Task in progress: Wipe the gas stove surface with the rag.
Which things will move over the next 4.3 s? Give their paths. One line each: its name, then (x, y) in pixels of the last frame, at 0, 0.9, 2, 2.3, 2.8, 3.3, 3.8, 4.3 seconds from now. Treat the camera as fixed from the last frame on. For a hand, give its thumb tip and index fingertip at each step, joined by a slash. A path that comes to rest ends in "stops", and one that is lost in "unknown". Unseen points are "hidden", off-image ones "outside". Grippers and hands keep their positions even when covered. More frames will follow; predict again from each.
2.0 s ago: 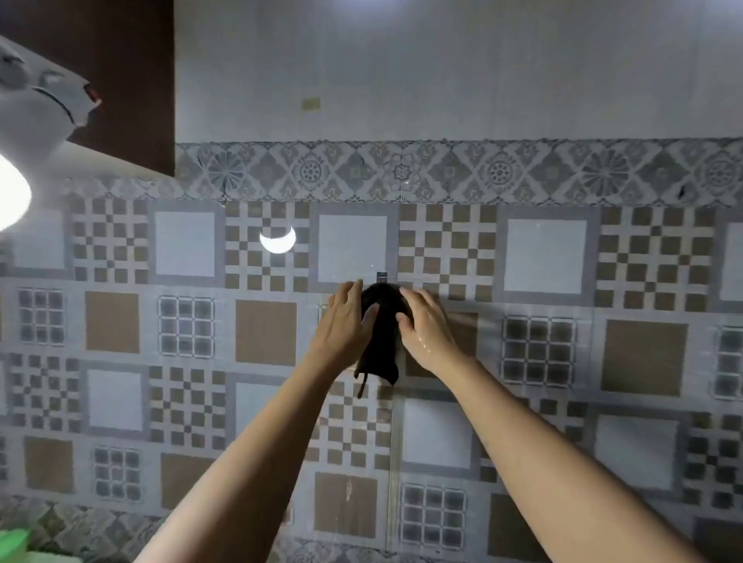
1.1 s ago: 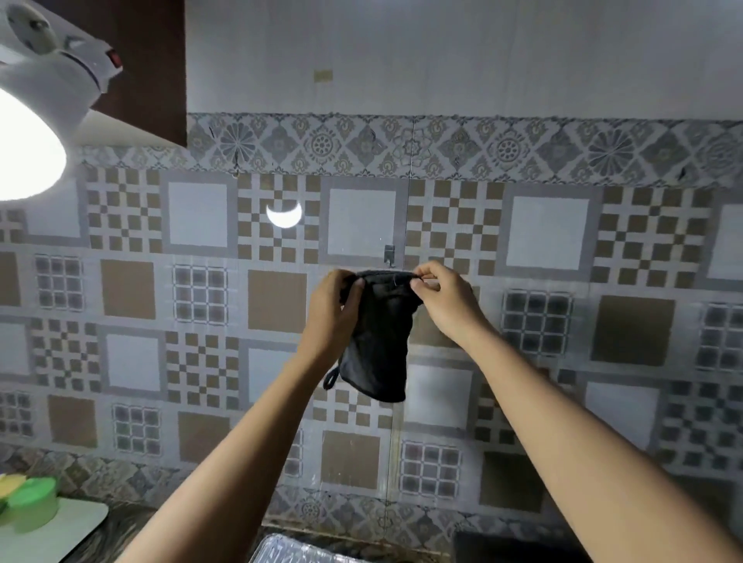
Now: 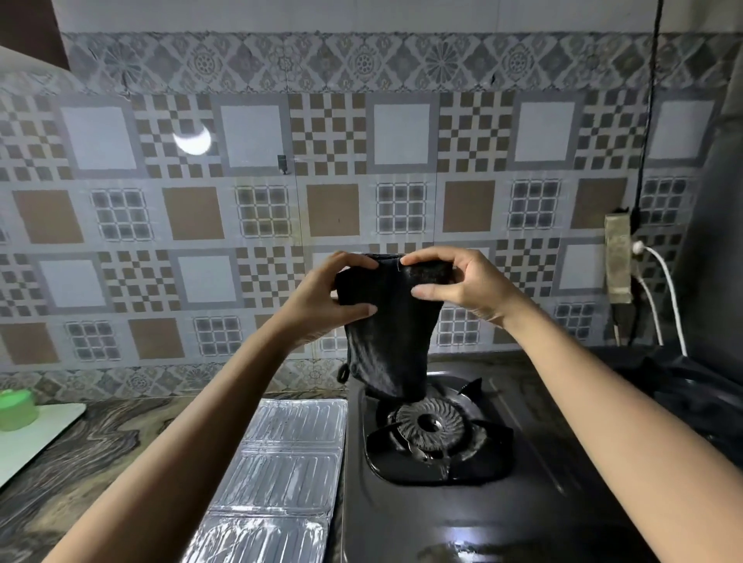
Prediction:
dark gray rag: (391, 323) (408, 313) (414, 361) (435, 350) (418, 333) (388, 317) (372, 342) (357, 375)
left hand: (372, 308)/(376, 269) (375, 286)/(394, 282) (395, 345)/(392, 328) (420, 335)/(418, 315) (416, 321)/(410, 299) (394, 332)/(387, 305) (361, 414)/(356, 400) (356, 421)/(352, 404)
right hand: (411, 289)/(400, 264) (439, 262)/(417, 255) (433, 337)/(430, 317) (447, 313)/(443, 292) (428, 297)/(424, 280) (398, 296)/(392, 278) (376, 331)/(362, 327) (343, 386)/(330, 392)

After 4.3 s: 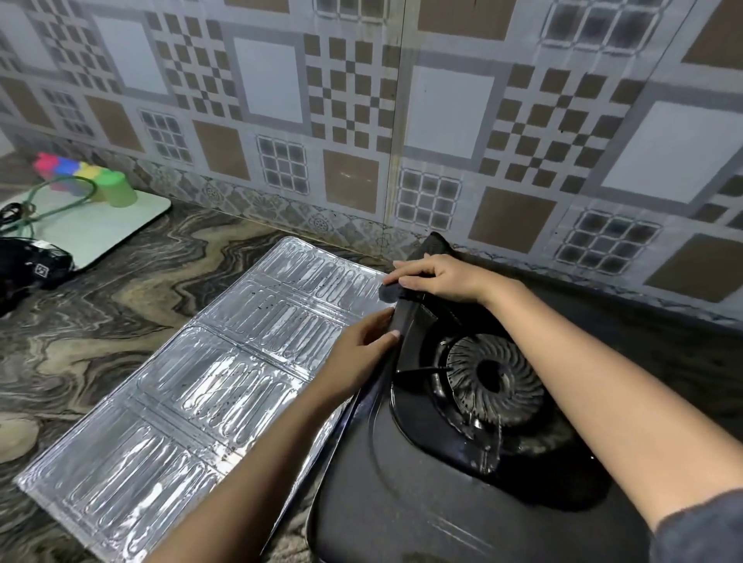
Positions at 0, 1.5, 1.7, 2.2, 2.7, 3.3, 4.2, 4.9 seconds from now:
dark gray rag: (420, 274) (452, 259) (473, 259) (531, 279) (592, 300) (672, 328) outside outside
left hand: (396, 334)/(400, 308) (418, 278)/(422, 262) (424, 272)/(420, 253) (443, 263)/(434, 242) (480, 266)/(466, 257) (548, 279)/(530, 279) (651, 310)/(632, 297) (690, 327)/(682, 309)
right hand: (397, 283)/(380, 283) (433, 256)/(431, 234) (453, 262)/(450, 240) (514, 269)/(507, 252) (563, 285)/(561, 266) (638, 304)/(631, 283) outside outside

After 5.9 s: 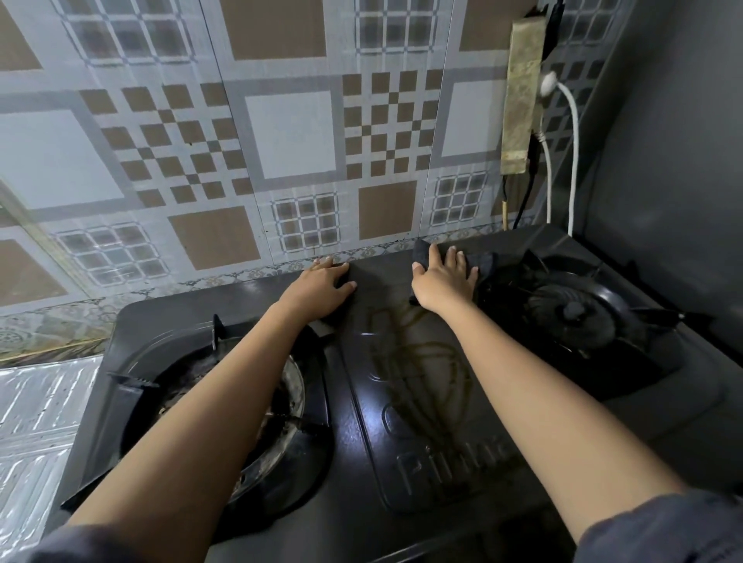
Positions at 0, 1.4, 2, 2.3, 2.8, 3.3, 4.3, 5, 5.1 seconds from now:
dark gray rag: (450, 267) (414, 307) (450, 304) (446, 317) (430, 320) (432, 371) (452, 354) (490, 431) (498, 423)
left hand: (355, 282)/(346, 259) (316, 291)/(318, 279) (372, 304)/(364, 301) (374, 318)/(368, 296) (364, 317)/(368, 294) (349, 310)/(359, 296) (375, 327)/(372, 303) (375, 333)/(369, 328) (381, 338)/(377, 332)
right hand: (419, 261)/(435, 243) (387, 312)/(370, 289) (423, 298)/(427, 273) (417, 309)/(419, 282) (394, 312)/(395, 285) (394, 372)/(380, 336) (419, 345)/(420, 312) (442, 426)/(429, 381) (455, 413)/(444, 371)

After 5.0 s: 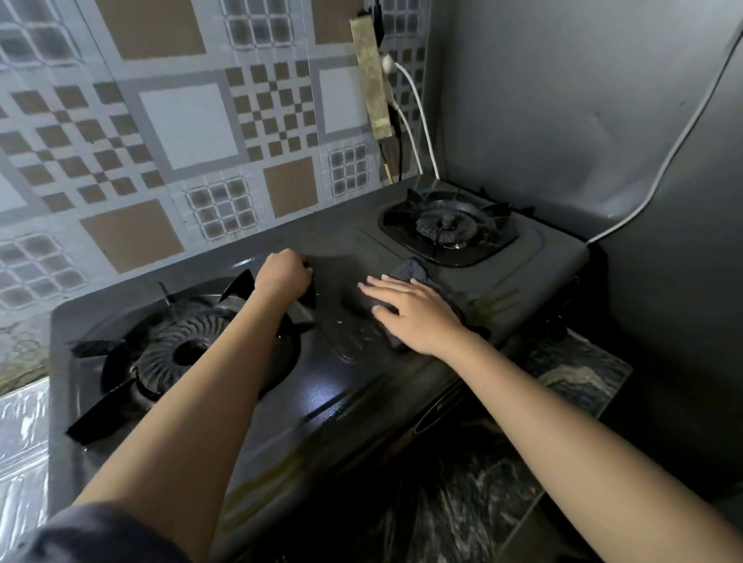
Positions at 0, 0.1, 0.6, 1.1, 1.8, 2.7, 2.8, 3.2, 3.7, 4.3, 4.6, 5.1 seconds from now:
dark gray rag: (405, 297) (410, 292) (415, 277) (405, 316) (439, 302) (491, 285) (504, 277) (550, 246) (555, 265) (488, 318) (476, 328) (481, 339)
left hand: (307, 266)/(301, 269) (313, 268)/(309, 269) (333, 284)/(326, 279) (331, 286)/(328, 282) (338, 294)/(332, 288) (371, 297)/(356, 294) (376, 294)/(361, 290) (381, 287)/(372, 288) (379, 302)/(369, 292) (354, 337)/(346, 334) (401, 370)/(345, 344) (405, 440)/(338, 363)
right hand: (372, 303)/(356, 280) (379, 293)/(365, 272) (394, 274)/(389, 254) (364, 318)/(358, 289) (412, 306)/(393, 285) (481, 289)/(459, 275) (497, 280)/(477, 268) (542, 247)/(528, 238) (538, 258)/(528, 247) (461, 318)/(457, 295) (448, 327)/(444, 301) (454, 361)/(437, 314)

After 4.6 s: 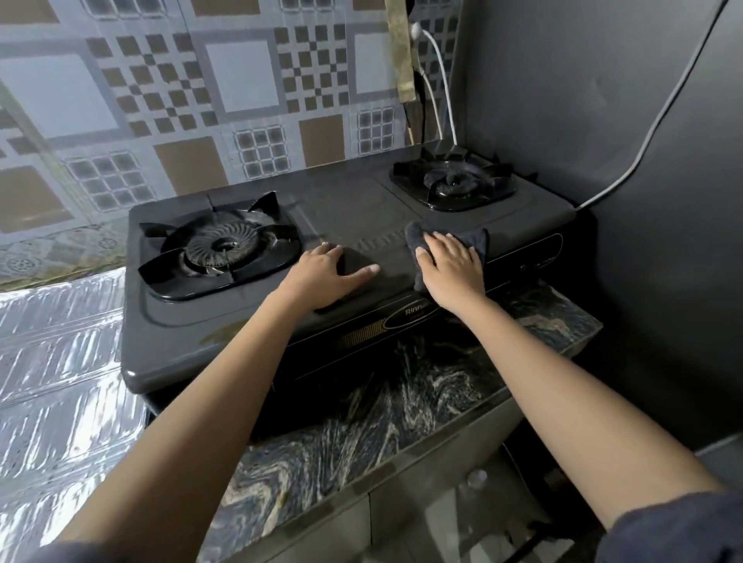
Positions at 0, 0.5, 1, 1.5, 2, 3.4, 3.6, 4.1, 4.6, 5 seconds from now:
dark gray rag: (447, 253) (445, 257) (386, 269) (333, 289) (258, 309) (154, 364) (161, 360) (247, 322) (272, 313) (216, 332)
left hand: (374, 268)/(339, 254) (369, 319)/(329, 260) (345, 319)/(285, 277) (252, 355)/(168, 315) (191, 378)/(128, 330) (186, 411)/(140, 401) (186, 411)/(141, 402) (187, 412)/(143, 400) stops
right hand: (421, 247)/(425, 231) (416, 265)/(415, 237) (353, 283)/(347, 254) (296, 304)/(292, 271) (215, 329)/(216, 293) (138, 384)/(90, 368) (158, 393)/(100, 373) (215, 357)/(198, 323) (234, 329)/(238, 301) (163, 356)/(170, 331)

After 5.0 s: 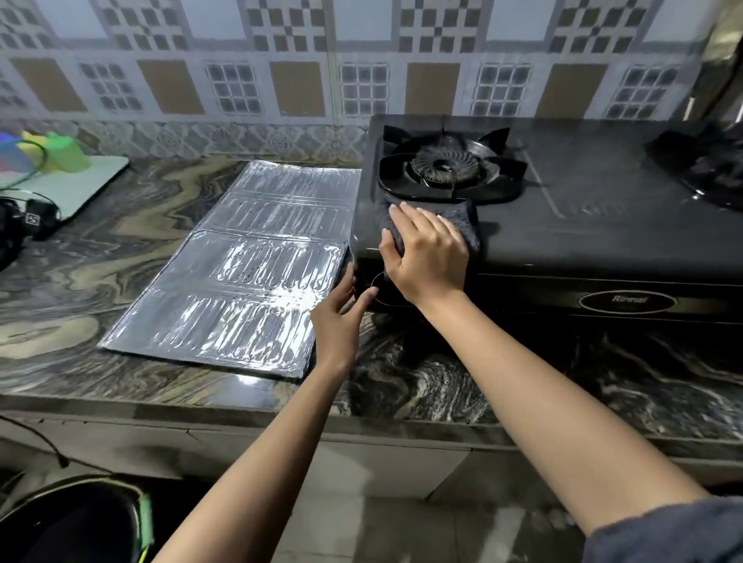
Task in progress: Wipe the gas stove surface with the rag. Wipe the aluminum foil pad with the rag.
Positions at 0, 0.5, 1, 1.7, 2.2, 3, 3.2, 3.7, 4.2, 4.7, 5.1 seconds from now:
dark gray rag: (428, 232) (348, 203) (289, 166) (312, 184) (324, 168) (325, 190) (311, 188) (278, 187) (244, 188) (298, 188) (324, 205)
left hand: (377, 290)/(353, 264) (312, 263)/(311, 252) (212, 210)/(210, 202) (226, 220)/(214, 204) (218, 221)/(205, 206) stops
right hand: (386, 233)/(392, 217) (330, 180)/(339, 189) (283, 138)/(289, 150) (306, 160)/(314, 166) (319, 148)/(329, 149) (304, 178)/(319, 168) (290, 178)/(304, 168) (254, 177)/(268, 166) (219, 185)/(222, 172) (278, 185)/(282, 174) (304, 195)/(320, 183)

